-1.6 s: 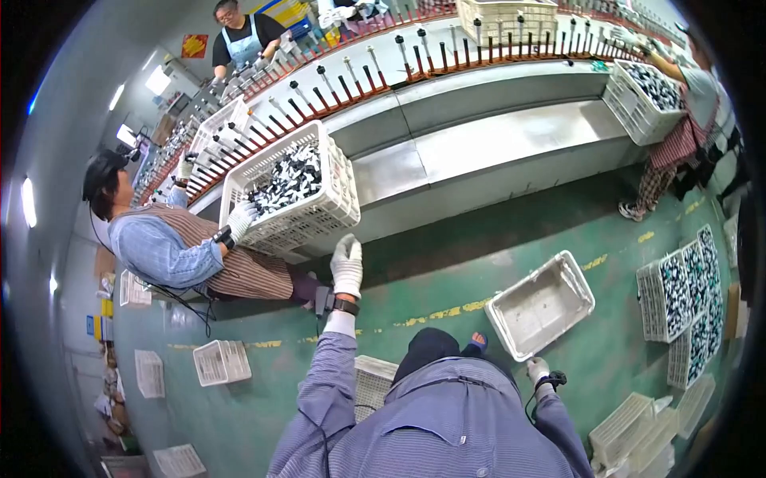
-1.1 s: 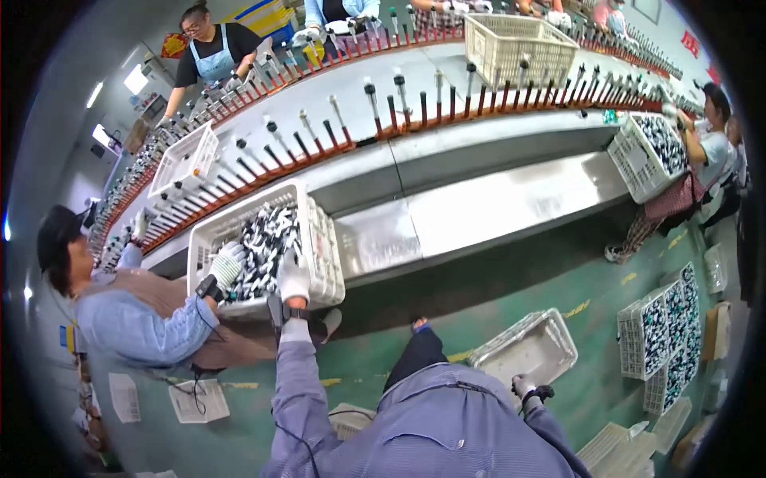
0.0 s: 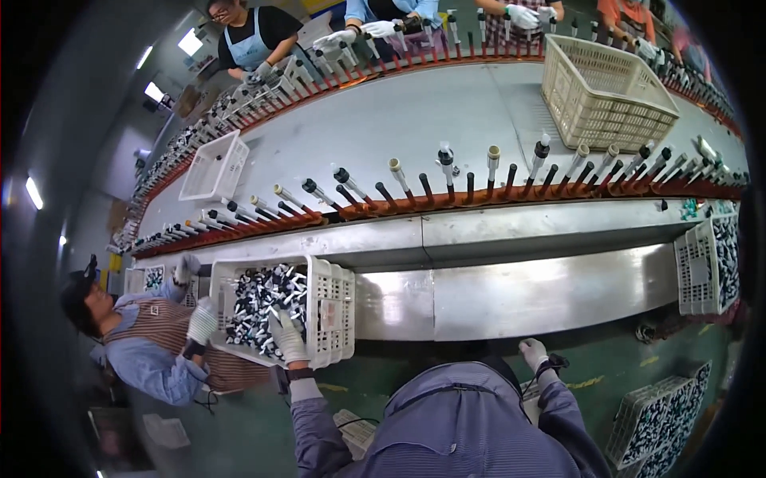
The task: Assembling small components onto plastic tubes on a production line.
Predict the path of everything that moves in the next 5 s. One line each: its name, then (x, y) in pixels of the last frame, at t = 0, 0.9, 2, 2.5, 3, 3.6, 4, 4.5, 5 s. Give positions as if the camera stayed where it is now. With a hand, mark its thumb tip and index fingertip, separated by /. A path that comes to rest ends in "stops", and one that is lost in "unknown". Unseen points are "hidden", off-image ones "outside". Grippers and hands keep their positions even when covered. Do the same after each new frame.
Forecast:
black and white pump head: (276, 313) (300, 203) (239, 184) (227, 191) (208, 202) (188, 214) (188, 214) hidden hidden
black and white pump head: hidden hidden hidden hidden hidden hidden hidden (284, 283) (287, 237)
left hand: (283, 312)/(282, 307) (305, 208)/(305, 202) (244, 181)/(244, 182) (230, 182)/(230, 191) (214, 195)/(213, 201) (230, 252)/(228, 249) (281, 310)/(274, 303) (299, 298)/(292, 289) (289, 253)/(282, 246)
right hand: (520, 344)/(520, 344) (510, 326)/(509, 330) (474, 330)/(475, 334) (460, 320)/(464, 322) (442, 308)/(443, 312) (449, 318)/(450, 321) (458, 319)/(458, 323) (475, 319)/(475, 322) (484, 315)/(484, 319)

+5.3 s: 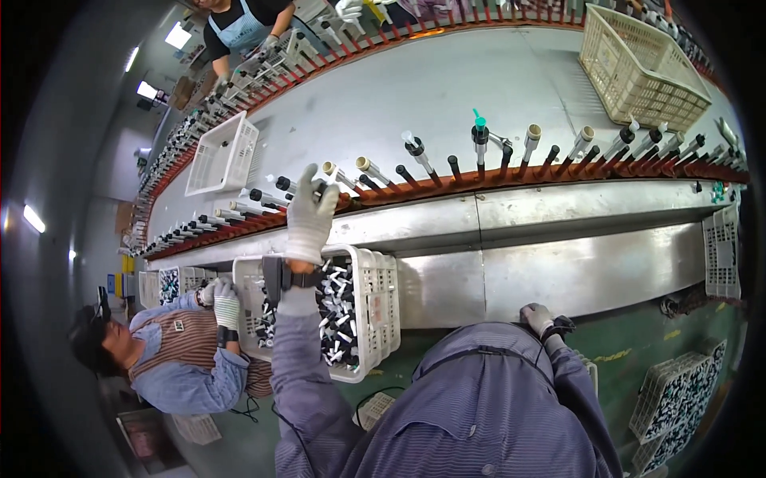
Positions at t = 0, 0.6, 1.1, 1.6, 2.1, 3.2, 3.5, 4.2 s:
black and white pump head: (320, 188) (285, 159) (260, 165) (224, 189) (200, 220) (200, 220) hidden hidden
black and white pump head: hidden hidden hidden hidden hidden hidden (301, 290) (472, 146)
left hand: (334, 188)/(319, 177) (306, 168)/(300, 167) (277, 171)/(271, 180) (247, 187)/(243, 194) (202, 208)/(202, 210) (317, 303)/(306, 296) (301, 288)/(289, 283) (424, 167)/(409, 158)
right hand: (524, 309)/(523, 311) (521, 302)/(520, 306) (512, 296)/(509, 301) (507, 296)/(505, 300) (505, 301)/(504, 306) (516, 301)/(513, 307) (523, 301)/(521, 306) (534, 304)/(531, 308)

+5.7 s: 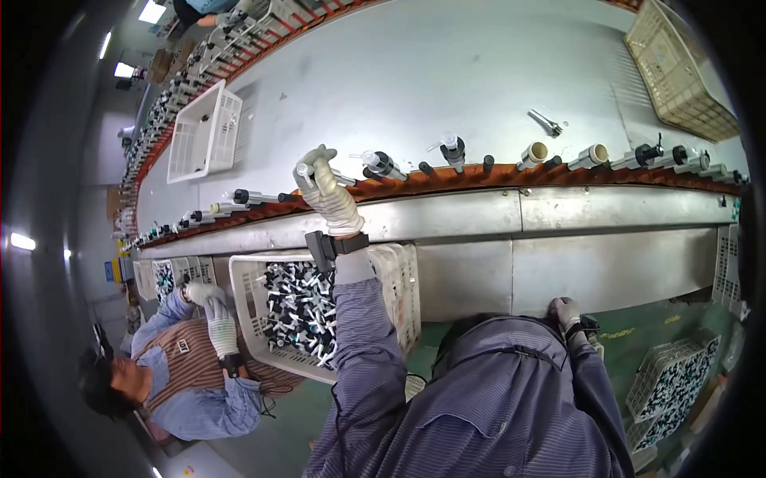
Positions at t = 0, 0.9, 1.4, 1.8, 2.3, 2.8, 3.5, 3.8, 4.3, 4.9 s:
black and white pump head: (306, 172) (216, 332) (216, 332) (216, 332) hidden hidden hidden hidden hidden hidden
black and white pump head: hidden hidden hidden (364, 345) (471, 467) (624, 403) (396, 188) (305, 164) (235, 233) (213, 266)
left hand: (317, 162)/(318, 153) (288, 285)/(270, 272) (352, 324)/(342, 309) (353, 319)/(347, 313) (372, 305)/(384, 289) (431, 175)/(440, 163) (361, 156)/(367, 151) (312, 159)/(319, 156) (269, 197)/(255, 189) (370, 319)/(355, 303)
right hand: (556, 300)/(552, 304) (558, 312)/(554, 318) (559, 313)/(556, 318) (564, 310)/(560, 314) (565, 312)/(560, 317) (570, 309)/(565, 314) (559, 300)/(555, 306) (552, 289)/(549, 296) (556, 300)/(553, 307) (560, 306)/(557, 313)

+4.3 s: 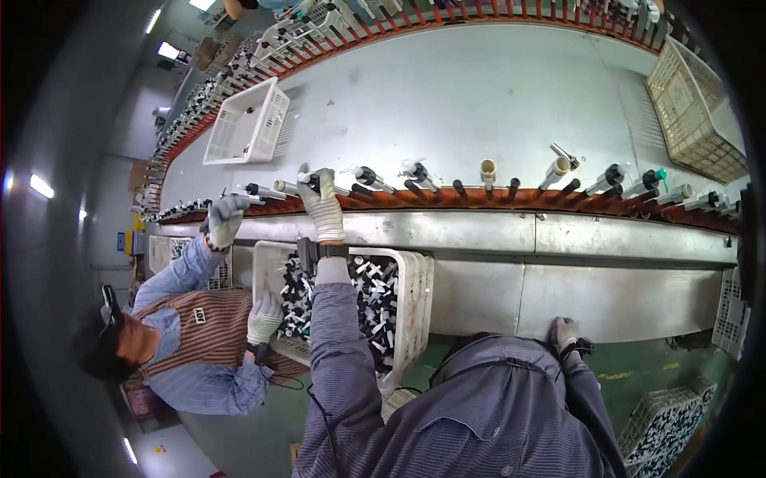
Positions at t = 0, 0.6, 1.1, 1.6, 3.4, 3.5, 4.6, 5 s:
black and white pump head: (311, 180) (283, 204) (283, 204) hidden hidden hidden hidden hidden
black and white pump head: hidden hidden hidden (431, 306) (514, 167) (508, 164) (320, 168) (282, 165)
left hand: (327, 174)/(313, 166) (393, 299)/(381, 283) (407, 317)/(408, 301) (412, 304)/(405, 289) (493, 165)/(478, 153) (488, 163)/(474, 152) (329, 158)/(324, 154) (285, 153)/(294, 160)
right hand: (559, 317)/(556, 323) (563, 322)/(559, 329) (565, 320)/(561, 325) (573, 318)/(569, 322) (576, 318)/(572, 323) (576, 317)/(572, 323) (564, 311)/(560, 317) (552, 302)/(548, 310)

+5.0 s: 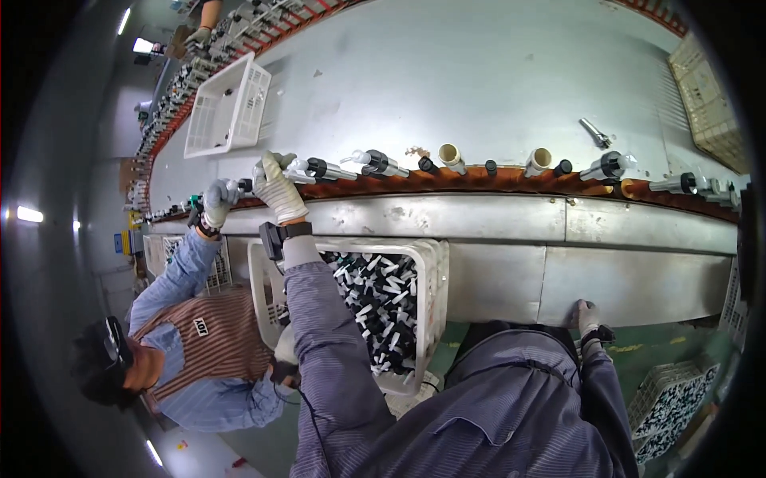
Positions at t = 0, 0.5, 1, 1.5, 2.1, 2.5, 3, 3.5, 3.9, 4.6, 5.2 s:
black and white pump head: (264, 173) (241, 191) (246, 212) hidden hidden hidden hidden hidden hidden hidden hidden
black and white pump head: hidden hidden hidden hidden (450, 325) (649, 340) (708, 344) (732, 327) hidden (656, 188) (464, 147)
left hand: (268, 153)/(282, 159) (237, 186)/(239, 184) (357, 267)/(348, 256) (434, 291)/(418, 276) (432, 300)/(413, 287) (604, 312)/(599, 303) (675, 308)/(670, 294) (692, 288)/(689, 269) (694, 192)/(684, 175) (574, 152)/(570, 140) (432, 137)/(430, 123)
right hand: (581, 298)/(576, 306) (573, 301)/(570, 306) (592, 309)/(587, 316) (599, 314)/(594, 319) (598, 315)/(594, 318) (631, 330)/(639, 305) (672, 318)/(686, 295) (681, 305)/(699, 277) (648, 310)/(647, 295) (603, 317)/(601, 308) (576, 309)/(576, 301)

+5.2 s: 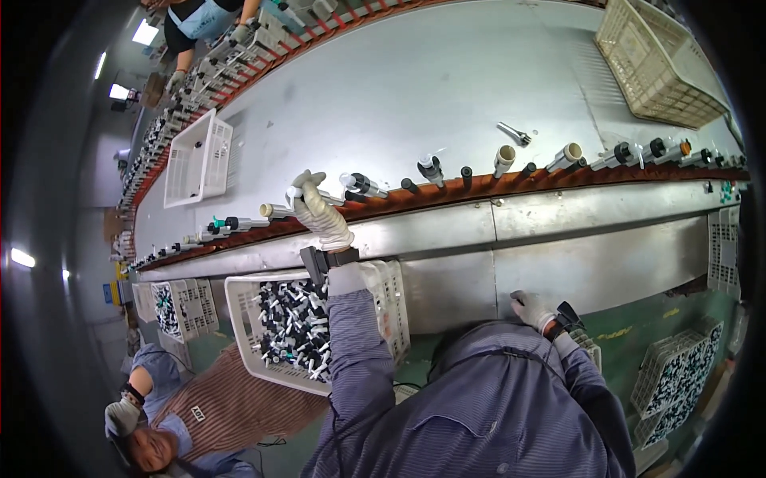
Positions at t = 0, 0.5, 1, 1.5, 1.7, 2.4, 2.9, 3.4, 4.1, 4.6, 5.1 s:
black and white pump head: (296, 194) (241, 214) (194, 278) (194, 278) (194, 278) (194, 278) hidden hidden hidden hidden hidden
black and white pump head: hidden hidden hidden hidden hidden hidden hidden (360, 358) (473, 331) (566, 342) (573, 330)
left hand: (306, 184)/(309, 173) (256, 203)/(259, 195) (251, 261)/(238, 255) (318, 338)/(309, 328) (344, 353)/(328, 340) (356, 396)/(329, 385) (359, 381)/(339, 374) (371, 355)/(355, 347) (464, 322)/(479, 301) (582, 314)/(576, 324) (582, 313)/(575, 331)
right hand: (511, 304)/(513, 296) (492, 303)/(495, 298) (496, 332)/(498, 326) (494, 335)/(495, 329) (501, 345)/(501, 340) (515, 354)/(516, 350) (528, 346)/(528, 343) (553, 326)/(552, 323) (565, 327)/(561, 313) (587, 325)/(595, 303) (576, 332)/(574, 311)

